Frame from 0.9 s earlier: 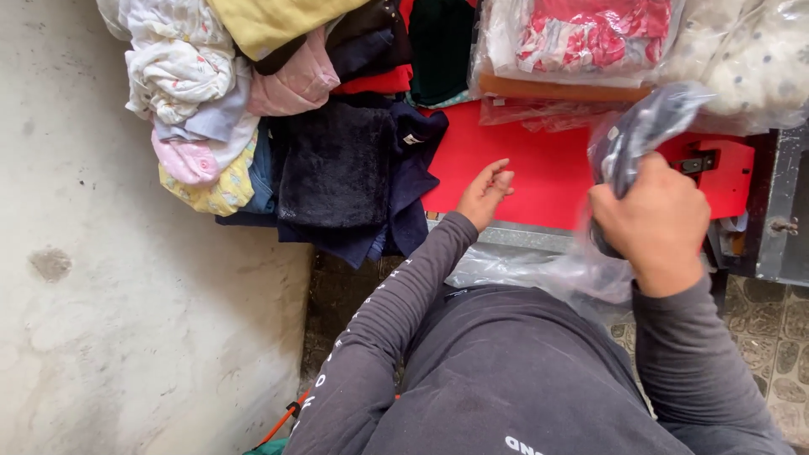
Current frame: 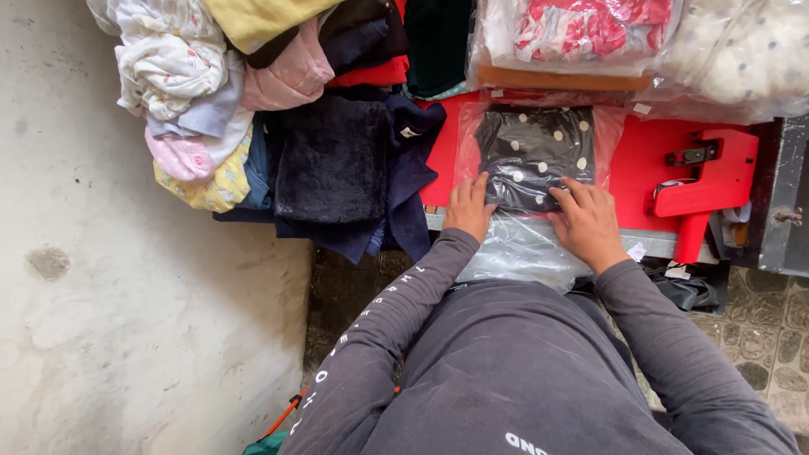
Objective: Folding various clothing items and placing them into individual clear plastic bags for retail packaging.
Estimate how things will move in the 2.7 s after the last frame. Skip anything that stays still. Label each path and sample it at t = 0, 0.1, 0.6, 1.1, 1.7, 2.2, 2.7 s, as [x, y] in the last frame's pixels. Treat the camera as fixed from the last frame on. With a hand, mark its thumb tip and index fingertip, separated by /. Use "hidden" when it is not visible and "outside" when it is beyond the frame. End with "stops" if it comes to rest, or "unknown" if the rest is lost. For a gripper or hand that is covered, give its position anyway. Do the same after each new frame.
black polka-dot garment in clear plastic bag: [536, 161] [535, 162] [534, 162] [532, 159] [529, 162] [528, 163] [534, 180]
left hand: [491, 209]/[488, 177] [487, 204]/[476, 179] [488, 236]/[474, 188] [490, 229]/[485, 200] [459, 230]/[467, 213] [444, 233]/[465, 219] [461, 215]/[464, 224]
right hand: [551, 217]/[554, 190] [543, 217]/[546, 193] [522, 225]/[515, 219] [527, 226]/[518, 217] [615, 235]/[595, 217] [593, 244]/[575, 226] [607, 211]/[600, 221]

